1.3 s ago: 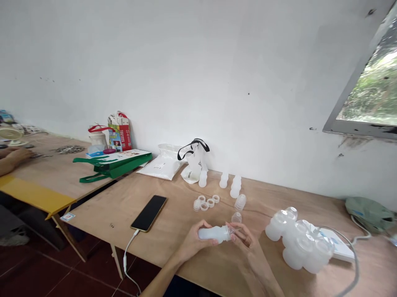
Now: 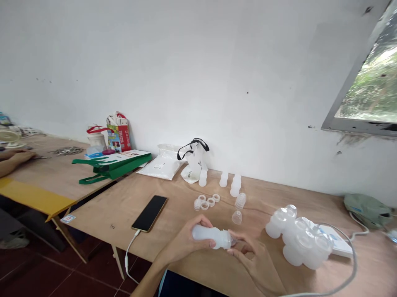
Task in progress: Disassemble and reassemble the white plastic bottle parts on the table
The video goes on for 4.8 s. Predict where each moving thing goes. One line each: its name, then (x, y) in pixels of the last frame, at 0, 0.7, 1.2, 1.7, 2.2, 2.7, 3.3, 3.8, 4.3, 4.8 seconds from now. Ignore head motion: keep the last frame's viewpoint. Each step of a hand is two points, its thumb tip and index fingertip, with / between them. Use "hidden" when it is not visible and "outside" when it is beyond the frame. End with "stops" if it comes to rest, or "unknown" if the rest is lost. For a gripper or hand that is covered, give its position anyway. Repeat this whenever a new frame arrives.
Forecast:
white plastic bottle: (208, 236) (211, 241) (213, 241) (202, 235) (203, 236) (206, 232) (198, 220) (195, 217) (206, 228) (208, 230)
screw collar with nipple: (228, 240) (231, 248) (232, 246) (223, 239) (223, 241) (224, 236) (214, 218) (211, 217) (225, 230) (227, 234)
clear dome cap: (237, 217) (237, 217) (237, 217) (237, 217) (237, 217) (237, 217) (237, 218) (237, 236) (235, 231) (235, 236)
left hand: (217, 245)/(210, 232) (221, 253)/(214, 237) (222, 251)/(216, 235) (212, 243)/(207, 229) (214, 248)/(210, 231) (213, 241)/(210, 227) (203, 224)/(202, 214) (200, 221)/(197, 209) (214, 231)/(208, 222) (216, 236)/(209, 225)
right hand: (227, 248)/(226, 236) (234, 233)/(241, 269) (233, 235)/(235, 254) (227, 243)/(224, 243) (229, 243)/(225, 248) (235, 233)/(228, 231) (235, 234)/(238, 214) (239, 234)/(234, 226) (238, 234)/(236, 227) (235, 239)/(233, 230)

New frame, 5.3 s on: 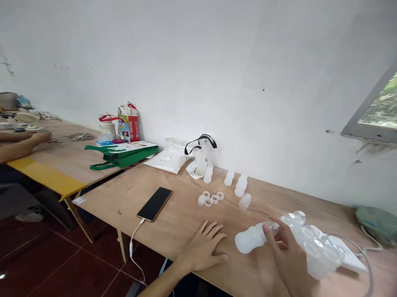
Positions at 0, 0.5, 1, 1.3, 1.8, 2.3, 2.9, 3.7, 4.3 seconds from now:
white plastic bottle: (249, 239) (283, 244) (283, 244) (285, 245) stops
clear dome cap: (270, 229) (295, 237) (295, 234) stops
left hand: (230, 264)/(229, 239) (228, 257)/(229, 238) (228, 256)/(229, 239) (228, 256)/(228, 238) (228, 255)/(229, 239) (215, 235)/(221, 228) stops
right hand: (265, 227)/(268, 223) (288, 229)/(288, 225) (293, 230)/(290, 225) (295, 231)/(293, 225) (276, 229)/(272, 220) (221, 241)/(215, 229) stops

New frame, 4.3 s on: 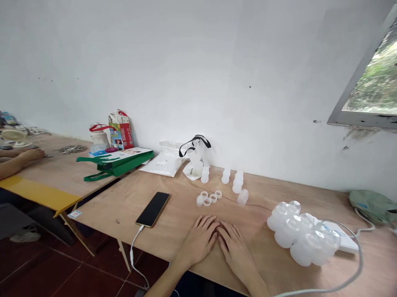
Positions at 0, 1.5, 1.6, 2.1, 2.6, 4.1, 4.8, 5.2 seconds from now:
left hand: (215, 234)/(221, 226) (215, 234)/(221, 226) (215, 234)/(221, 226) (215, 234)/(221, 226) (215, 234)/(221, 226) (215, 234)/(221, 226) (201, 205)/(202, 196) (198, 199)/(201, 194)
right hand: (222, 238)/(215, 228) (222, 238)/(215, 229) (222, 238)/(215, 229) (222, 238)/(215, 229) (222, 238)/(215, 229) (222, 238)/(215, 228) (222, 238)/(215, 229) (221, 219)/(217, 205)

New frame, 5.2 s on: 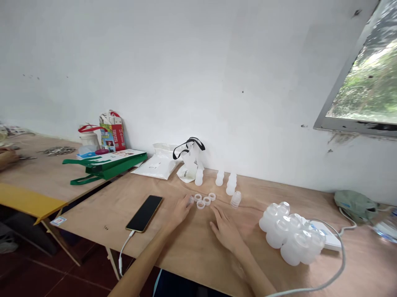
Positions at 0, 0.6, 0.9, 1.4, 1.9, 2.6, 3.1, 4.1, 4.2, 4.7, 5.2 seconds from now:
white screw ring: (207, 200) (213, 215) (203, 237) (200, 233) stops
white screw ring: (212, 196) (220, 210) (207, 226) (200, 219) stops
white plastic bottle: (231, 187) (230, 187) (230, 187) (230, 187) (229, 189) (219, 224) (219, 236) (225, 242) (226, 241) (218, 232) (212, 230)
white plastic bottle: (233, 178) (232, 179) (232, 179) (231, 179) (230, 183) (216, 211) (217, 218) (219, 210) stops
left hand: (192, 202)/(195, 197) (194, 199)/(196, 195) (197, 210)/(201, 204) (195, 226)/(202, 218) (196, 225)/(203, 219) (190, 222)/(195, 214) (190, 228)/(198, 222) (207, 239)/(211, 230) (206, 238)/(210, 234) (204, 234)/(210, 229) (217, 240)/(216, 224)
right hand: (214, 222)/(211, 207) (216, 221)/(213, 218) (210, 232)/(205, 228) (229, 180)/(231, 177) (229, 179)/(232, 176) (231, 218)/(219, 212) (234, 234)/(221, 231) (239, 250)/(230, 243) (237, 244)/(230, 240) (223, 226)/(219, 226) (228, 223)/(226, 217)

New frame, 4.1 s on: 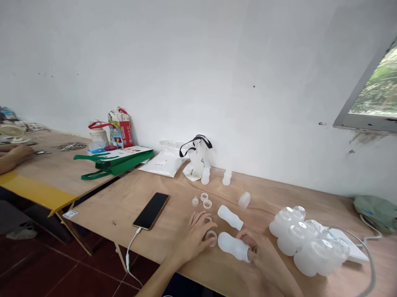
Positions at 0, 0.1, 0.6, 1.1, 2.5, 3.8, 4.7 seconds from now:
white plastic bottle: (234, 246) (235, 245) (227, 235) (220, 233) (228, 229) stops
white plastic bottle: (230, 218) (230, 218) (230, 218) (230, 218) (227, 208) stops
left hand: (214, 241)/(218, 231) (213, 240)/(217, 236) (211, 236)/(217, 230) (224, 242)/(224, 225) (207, 248)/(208, 213) (226, 241)/(221, 219) (204, 246)/(208, 216)
right hand: (249, 255)/(239, 247) (247, 248)/(239, 243) (232, 229)/(228, 228) (237, 226)/(234, 219) (233, 210)/(234, 207) (244, 198)/(249, 191) (240, 206)/(248, 197)

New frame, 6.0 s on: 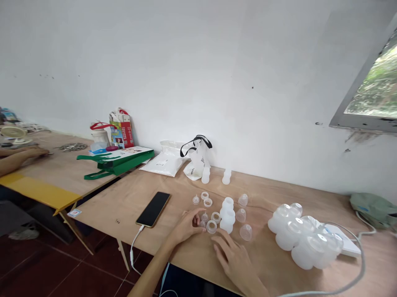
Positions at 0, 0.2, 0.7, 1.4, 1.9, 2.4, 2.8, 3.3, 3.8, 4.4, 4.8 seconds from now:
white screw ring: (212, 227) (212, 227) (212, 227) (212, 227) (214, 228) (215, 229) (216, 232) (219, 236) (226, 234) (225, 230) (223, 230)
clear silicone nipple: (201, 224) (201, 222) (202, 222) (202, 221) (211, 219) (212, 226) (213, 229) (217, 234) (214, 224) (218, 226) (219, 226)
left hand: (206, 231)/(206, 212) (207, 230)/(206, 213) (207, 229)/(202, 221) (206, 227)/(205, 221) (213, 223)/(212, 219) (219, 229)/(219, 227) (220, 236)/(220, 231) (223, 253)/(224, 235) (218, 228)/(218, 220) (219, 220)/(223, 221) (220, 223)/(224, 222)
right hand: (221, 246)/(211, 239) (216, 242)/(209, 229) (220, 238)/(216, 227) (219, 241)/(214, 229) (219, 242)/(213, 231) (218, 240)/(216, 236) (219, 239)/(214, 228) (218, 236)/(215, 231) (224, 235)/(219, 228) (223, 234)/(221, 229) (223, 235)/(219, 232)

